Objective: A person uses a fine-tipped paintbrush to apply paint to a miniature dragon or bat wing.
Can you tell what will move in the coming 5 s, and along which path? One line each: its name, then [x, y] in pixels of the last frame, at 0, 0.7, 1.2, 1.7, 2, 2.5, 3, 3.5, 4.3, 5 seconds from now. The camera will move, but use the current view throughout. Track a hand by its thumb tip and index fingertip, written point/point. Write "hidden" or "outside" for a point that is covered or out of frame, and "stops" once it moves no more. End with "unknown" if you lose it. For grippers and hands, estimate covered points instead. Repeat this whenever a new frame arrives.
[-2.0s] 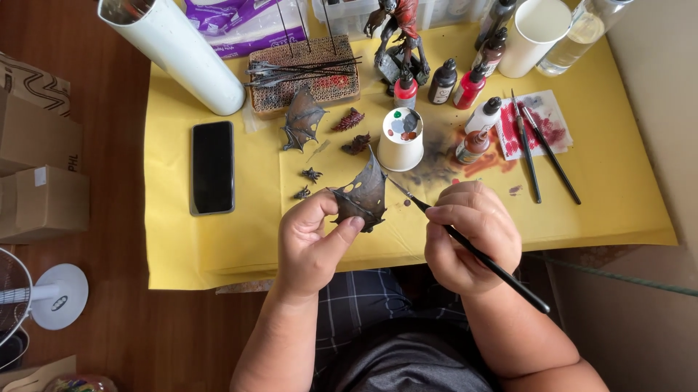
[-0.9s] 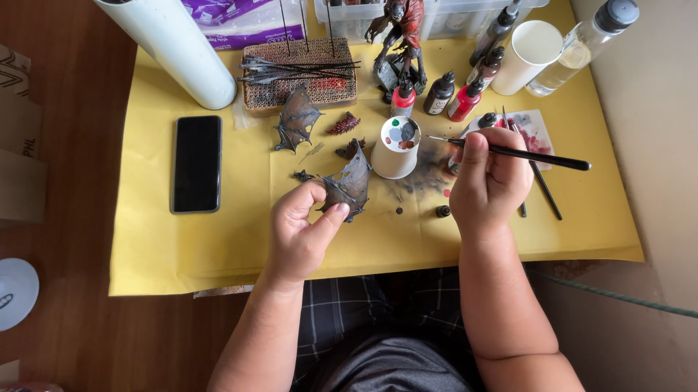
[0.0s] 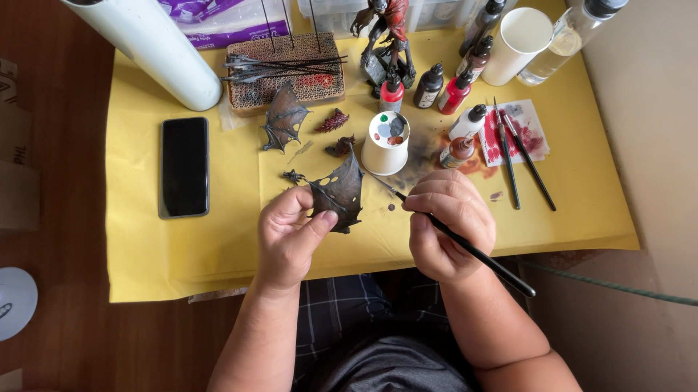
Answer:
black fine-tipped paintbrush: [452, 234] [445, 235] [463, 247] [437, 259] [435, 260] [443, 263] [432, 269] [484, 239] [469, 233] [473, 238]
dark miniature dragon wing: [340, 193] [339, 193] [328, 190] [326, 188] [326, 189] [324, 186] [320, 184] [353, 202] [363, 206] [363, 208]
left hand: [334, 215]/[328, 219] [334, 217]/[326, 221] [324, 210]/[319, 212] [319, 209]/[316, 210] [320, 210]/[315, 212] [320, 204]/[314, 207] [314, 201]/[309, 203] [341, 216]/[326, 229] [352, 220]/[336, 230] [354, 221]/[340, 233]
right hand: [416, 209]/[409, 203] [409, 207]/[401, 206] [425, 226]/[416, 218] [400, 235]/[391, 232] [398, 236]/[389, 233] [404, 238]/[394, 236] [398, 249]/[387, 243] [446, 220]/[438, 211] [432, 208]/[425, 202] [435, 211]/[426, 203]

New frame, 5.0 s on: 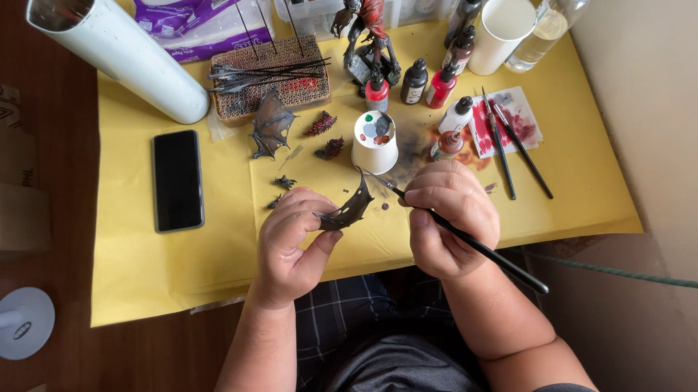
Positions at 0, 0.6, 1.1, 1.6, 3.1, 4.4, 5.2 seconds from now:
black fine-tipped paintbrush: [456, 232] [463, 257] [428, 243] [360, 256] [349, 255] [476, 239] [478, 236]
dark miniature dragon wing: [349, 208] [312, 192] [211, 184] [202, 194] [239, 180] [203, 164] [216, 147]
left hand: [340, 222]/[328, 235] [330, 207]/[313, 220] [253, 180]/[254, 183] [259, 178]/[257, 188] [274, 182]/[274, 187] [211, 160]/[206, 151] [214, 136]/[211, 125]
right hand: [415, 207]/[407, 199] [419, 245]/[410, 227] [393, 230]/[394, 222] [333, 243]/[330, 234] [322, 240]/[314, 235] [447, 223]/[456, 220] [445, 218]/[453, 216]

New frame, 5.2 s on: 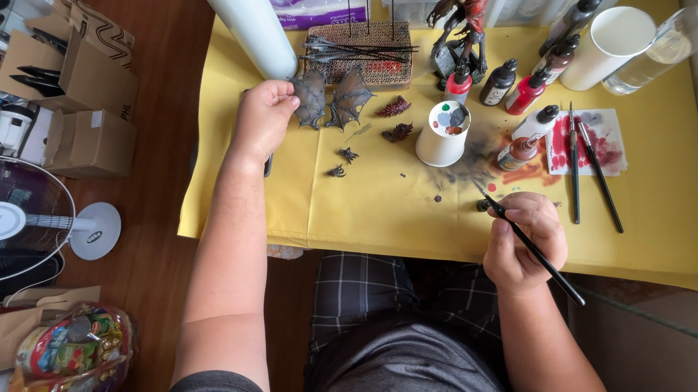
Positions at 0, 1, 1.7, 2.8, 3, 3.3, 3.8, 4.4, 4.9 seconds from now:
black fine-tipped paintbrush: [529, 244] [531, 239] [532, 240] [486, 239] [446, 240] [441, 236] [432, 229] [431, 228] [451, 221]
dark miniature dragon wing: [349, 99] [349, 99] [349, 99] [366, 110] [380, 128] [386, 127] stops
left hand: [296, 98]/[296, 89] [294, 104]/[296, 107] [333, 100]/[327, 83] [350, 118]/[348, 124] [365, 133]/[363, 139] [367, 137]/[365, 142] stops
right hand: [498, 218]/[507, 219] [508, 216]/[517, 217] [509, 216]/[518, 216] [457, 221]/[461, 211] [426, 226]/[428, 219] [422, 225]/[426, 215] [415, 218]/[417, 208] [413, 216]/[415, 207] [432, 207]/[435, 199]

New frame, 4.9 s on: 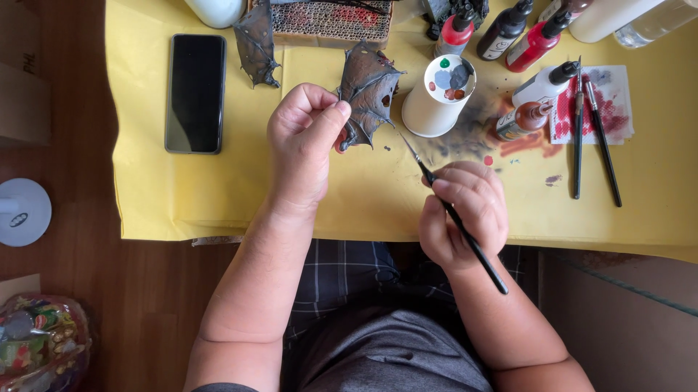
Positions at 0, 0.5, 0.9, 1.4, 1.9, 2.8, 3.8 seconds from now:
black fine-tipped paintbrush: [453, 212] [447, 207] [445, 206] [446, 203] [467, 213] [477, 213] [503, 203]
dark miniature dragon wing: [368, 90] [368, 93] [369, 93] [369, 93] [356, 69] [318, 49] [318, 51]
left hand: [343, 105]/[340, 112] [344, 107]/[341, 112] [344, 108]/[341, 113] [345, 109]/[342, 113] [331, 101]/[324, 98] [303, 64]/[298, 61] [270, 86]/[237, 30]
right hand: [430, 196]/[433, 185] [430, 189]/[431, 182] [428, 187]/[429, 180] [429, 183]/[429, 176] [445, 192]/[445, 186] [453, 191]/[454, 188] [490, 193]/[475, 190]

